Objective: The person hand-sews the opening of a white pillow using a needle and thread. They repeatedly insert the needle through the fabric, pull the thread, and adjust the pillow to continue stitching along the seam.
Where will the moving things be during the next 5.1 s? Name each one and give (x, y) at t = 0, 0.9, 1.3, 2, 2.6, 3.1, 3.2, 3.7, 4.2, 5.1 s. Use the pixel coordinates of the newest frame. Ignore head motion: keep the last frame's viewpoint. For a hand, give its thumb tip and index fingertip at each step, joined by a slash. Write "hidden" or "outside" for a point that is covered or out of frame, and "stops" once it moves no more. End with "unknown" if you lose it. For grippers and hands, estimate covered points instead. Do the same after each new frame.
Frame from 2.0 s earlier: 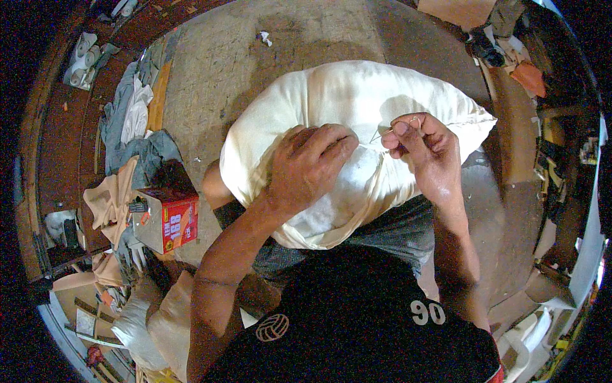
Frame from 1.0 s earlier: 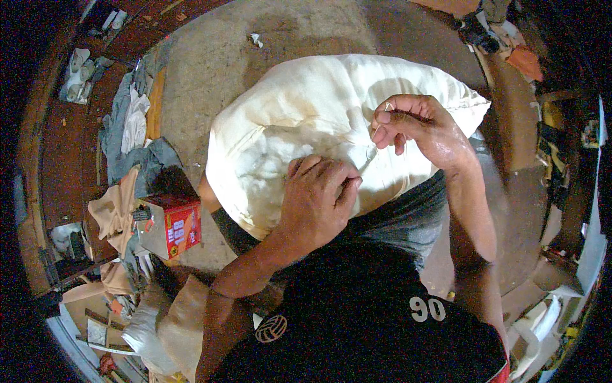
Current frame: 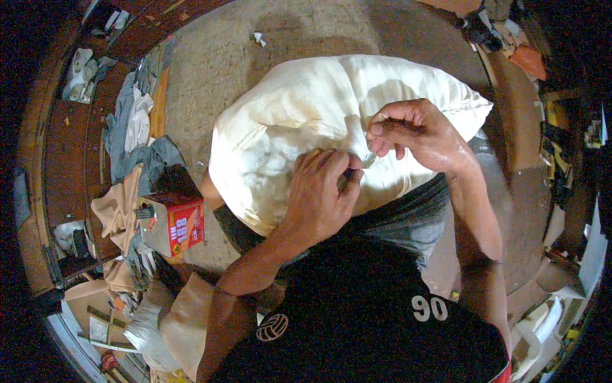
sewing needle with thread: (369, 150) (369, 156) (370, 157) hidden hidden (393, 122) (390, 121) (374, 128) (367, 125) (363, 125)
left hand: (355, 174)/(350, 168) (356, 167)/(357, 158) (361, 212)/(373, 195) (393, 244)/(402, 227) (386, 262)/(410, 250) (325, 134)/(342, 116) (324, 141)/(339, 125) (326, 150)/(334, 138) (326, 156)/(334, 145) (329, 155)/(333, 147)
right hand: (374, 126)/(372, 140) (373, 131)/(364, 123) (374, 129)/(366, 118) (543, 239)/(549, 239) (488, 162)/(489, 145) (420, 135)/(411, 125) (417, 131)/(409, 120) (390, 132)/(388, 124) (383, 128)/(378, 121) (381, 130)/(376, 124)

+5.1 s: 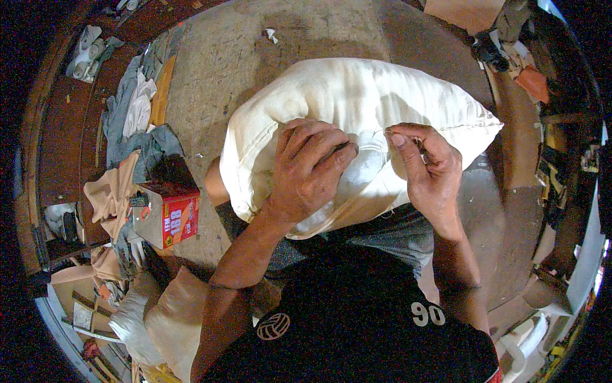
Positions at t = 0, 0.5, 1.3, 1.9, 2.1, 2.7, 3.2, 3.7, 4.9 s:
sewing needle with thread: (382, 132) (380, 132) (389, 140) (374, 157) (373, 158) (374, 159) (374, 163) (371, 164) (380, 161)
left hand: (344, 159)/(350, 150) (344, 163)/(352, 152) (374, 195)/(367, 170) (362, 192)/(349, 180) (362, 191)/(351, 179) (360, 188)/(350, 184) (360, 184)/(350, 181) (351, 174)/(351, 168) (380, 221)/(386, 213)
right hand: (399, 139)/(394, 132) (404, 120)/(397, 125) (400, 114)/(389, 131) (382, 143)/(376, 150) (382, 145)/(377, 151) (383, 143)/(377, 150) (383, 147)/(377, 152) (376, 151)/(375, 157) (380, 136)/(374, 130)

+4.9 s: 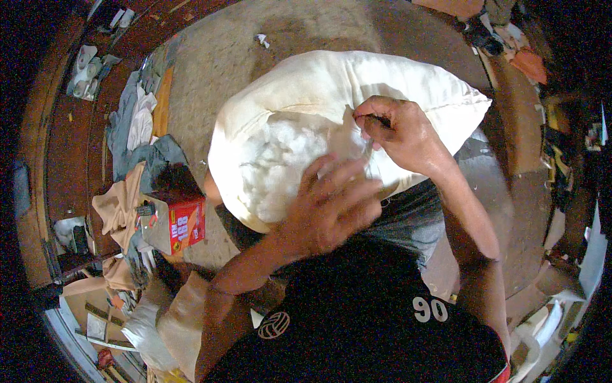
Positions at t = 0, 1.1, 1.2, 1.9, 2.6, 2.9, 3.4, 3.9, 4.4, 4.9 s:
white stuffed pillow: (337, 132) (334, 132) (336, 131) (346, 130) (345, 129) (345, 130) (352, 127) stops
sewing needle with thread: (367, 150) hidden hidden (195, 266) (144, 281) (136, 283) (145, 252) (186, 288) (329, 291) (461, 196)
left hand: (371, 210)/(375, 200) (302, 251)/(291, 241) (312, 238)/(300, 229) (235, 264)/(230, 268) (126, 286)/(144, 294) (118, 284)/(131, 292) (136, 256)/(148, 254) (187, 278)/(198, 261) (164, 340)/(168, 339) (266, 342)/(268, 318)
right hand: (365, 125)/(359, 120) (428, 124)/(417, 101) (424, 122)/(416, 100) (446, 109)/(444, 105) (443, 108)/(442, 104) (443, 109)/(443, 105) (488, 115)/(491, 108) (489, 128)/(491, 126) (347, 297)/(328, 288) (472, 201)/(468, 194)

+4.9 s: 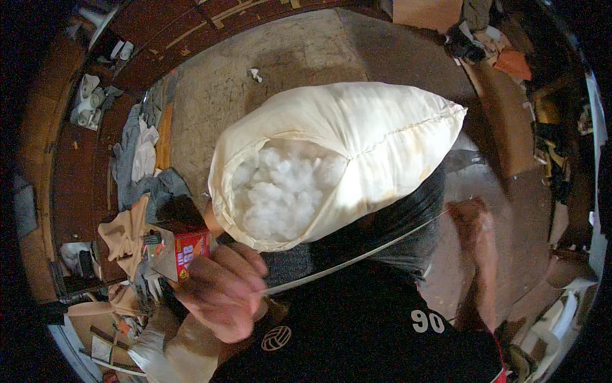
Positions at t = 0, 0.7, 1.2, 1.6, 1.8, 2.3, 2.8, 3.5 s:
sewing needle with thread: (446, 211) (407, 179) (361, 145) (349, 146) (347, 147) (350, 145) (346, 149) (341, 151)
left hand: (246, 335)/(245, 312) (319, 181)/(334, 158) (308, 174)/(314, 159) (309, 175)/(314, 161) (312, 173)/(314, 154) (312, 167)/(317, 151) (310, 172)/(317, 153) (313, 172)/(318, 155)
right hand: (457, 213)/(453, 207) (511, 160)/(508, 143) (383, 139)/(371, 135) (373, 142)/(362, 137) (370, 143)/(361, 139) (374, 141)/(365, 137) (373, 146)/(362, 144) (367, 143)/(357, 143)

